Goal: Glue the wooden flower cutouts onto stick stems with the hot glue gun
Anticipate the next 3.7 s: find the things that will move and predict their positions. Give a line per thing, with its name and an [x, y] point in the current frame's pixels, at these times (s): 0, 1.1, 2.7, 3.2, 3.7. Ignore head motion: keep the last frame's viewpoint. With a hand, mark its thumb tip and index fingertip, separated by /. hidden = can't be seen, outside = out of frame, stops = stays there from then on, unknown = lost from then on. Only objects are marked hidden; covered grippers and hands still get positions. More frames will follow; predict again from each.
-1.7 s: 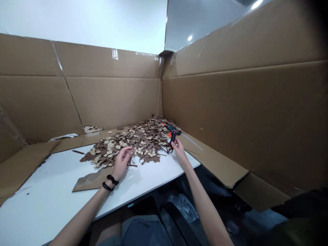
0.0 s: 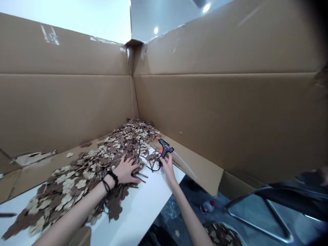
pile of wooden flowers and sticks: [97, 171] [107, 162] [114, 166] [111, 175] [111, 172]
left hand: [141, 179]/[141, 166] [144, 158]/[140, 155] unknown
right hand: [161, 157]/[164, 152] [161, 154]/[161, 153] [132, 123]/[141, 120] [137, 125]/[137, 122] [125, 147]/[127, 137]

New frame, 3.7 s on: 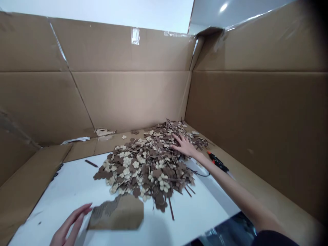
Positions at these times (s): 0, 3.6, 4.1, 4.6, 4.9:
black and orange hot glue gun: [219, 163] [224, 158] [225, 161] [213, 169] [202, 175]
pile of wooden flowers and sticks: [153, 163] [170, 219] stops
right hand: [172, 145]/[174, 135] [213, 169]/[222, 162] [221, 170]/[224, 167] unknown

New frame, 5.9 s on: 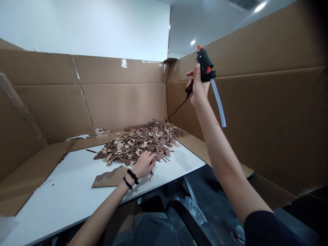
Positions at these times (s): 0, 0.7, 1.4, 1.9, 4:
black and orange hot glue gun: [204, 64] [167, 151] [134, 146] [131, 158] [137, 146]
left hand: [155, 159]/[159, 157] [151, 160]/[151, 158] [112, 175]/[118, 174] unknown
right hand: [199, 64]/[190, 73] [169, 149]/[167, 161] [130, 145]/[133, 154] [129, 154]/[133, 166] [134, 146]/[140, 154]

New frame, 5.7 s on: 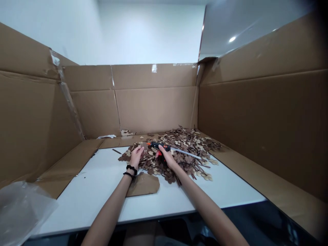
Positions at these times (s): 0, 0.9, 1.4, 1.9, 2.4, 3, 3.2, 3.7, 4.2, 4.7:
black and orange hot glue gun: hidden [160, 148] [160, 148] [160, 148] [163, 145] [164, 145] [166, 144] [168, 143] [164, 145] [163, 145]
brown wooden flower cutout: [144, 146] [145, 145] [145, 145] [145, 145] [152, 148] [154, 150] [156, 149] [158, 147] [155, 150] [155, 151]
thin wooden stick stem: hidden hidden hidden hidden hidden hidden hidden [153, 164] [150, 151] [151, 151]
left hand: [145, 146]/[144, 149] [146, 147]/[145, 148] [146, 147]/[145, 148] [145, 147]/[145, 147] [150, 149]/[150, 149] [153, 151]/[153, 153] [153, 160]/[151, 166] [154, 167]/[152, 166] [153, 152]/[152, 153] [153, 152]/[151, 154]

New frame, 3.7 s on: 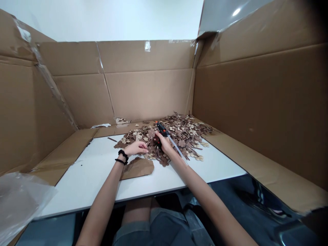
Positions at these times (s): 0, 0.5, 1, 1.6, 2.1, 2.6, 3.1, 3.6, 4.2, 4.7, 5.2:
black and orange hot glue gun: [162, 129] [158, 131] [157, 131] [154, 133] [154, 133] [154, 133] [155, 132] [154, 133] [158, 131] [161, 131] [163, 130]
brown wooden flower cutout: [152, 133] [149, 136] [148, 137] [146, 139] [147, 139] [147, 138] [148, 139] [147, 139] [145, 137] [139, 144] [55, 146]
thin wooden stick stem: [147, 150] [144, 138] [145, 138] [144, 139] [144, 139] [145, 139] [145, 140] [145, 140] [143, 139] [136, 143] [60, 142]
left hand: [149, 152]/[146, 151] [147, 138]/[146, 139] [147, 138]/[145, 140] [146, 138]/[144, 139] [149, 137]/[147, 140] [149, 138]/[146, 140] [148, 137]/[147, 138] [149, 138]/[147, 140] [144, 136]/[144, 136] [138, 140]/[138, 138] [113, 137]/[112, 136]
right hand: [156, 132]/[157, 134] [153, 133]/[152, 136] [152, 134]/[152, 137] [149, 137]/[151, 141] [150, 137]/[149, 139] [149, 136]/[148, 139] [150, 136]/[149, 139] [150, 136]/[149, 138] [154, 132]/[151, 135] [155, 131]/[154, 135] [157, 130]/[156, 134]

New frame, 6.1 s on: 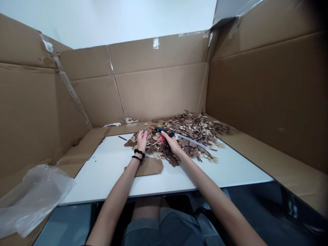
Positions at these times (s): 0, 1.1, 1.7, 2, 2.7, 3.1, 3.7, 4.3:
black and orange hot glue gun: [163, 131] [163, 134] [163, 135] [163, 134] [161, 134] [167, 130] [166, 131] [171, 128]
brown wooden flower cutout: [148, 131] [148, 134] [147, 133] [147, 133] [147, 133] [154, 136] [157, 136] [161, 132]
left hand: [147, 130]/[147, 132] [145, 132]/[146, 136] [145, 130]/[147, 135] [145, 130]/[147, 135] [146, 130]/[147, 136] [151, 133]/[153, 137] [152, 135]/[154, 141] [155, 146]/[153, 147]
right hand: [162, 131]/[160, 139] [162, 132]/[164, 145] [162, 132]/[164, 144] [163, 132]/[165, 144] [160, 133]/[166, 143] [161, 133]/[163, 138] [161, 135]/[163, 137] [166, 131]/[166, 130]

